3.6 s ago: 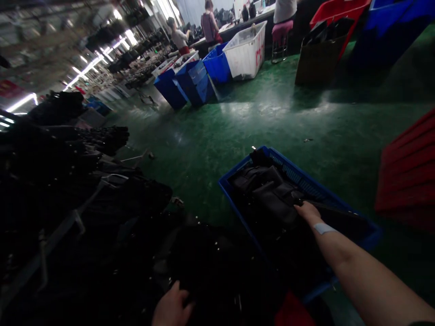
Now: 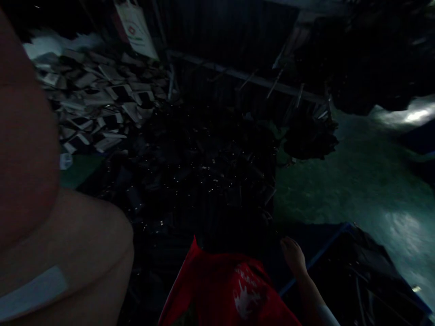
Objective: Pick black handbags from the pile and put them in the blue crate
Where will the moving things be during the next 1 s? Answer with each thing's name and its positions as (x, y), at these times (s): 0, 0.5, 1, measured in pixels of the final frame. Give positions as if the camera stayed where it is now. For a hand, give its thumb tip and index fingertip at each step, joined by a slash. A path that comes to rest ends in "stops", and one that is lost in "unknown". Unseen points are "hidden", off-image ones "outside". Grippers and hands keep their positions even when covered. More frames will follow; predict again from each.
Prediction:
right hand: (281, 238)/(280, 237) (246, 215)/(248, 216) (238, 187)/(239, 190)

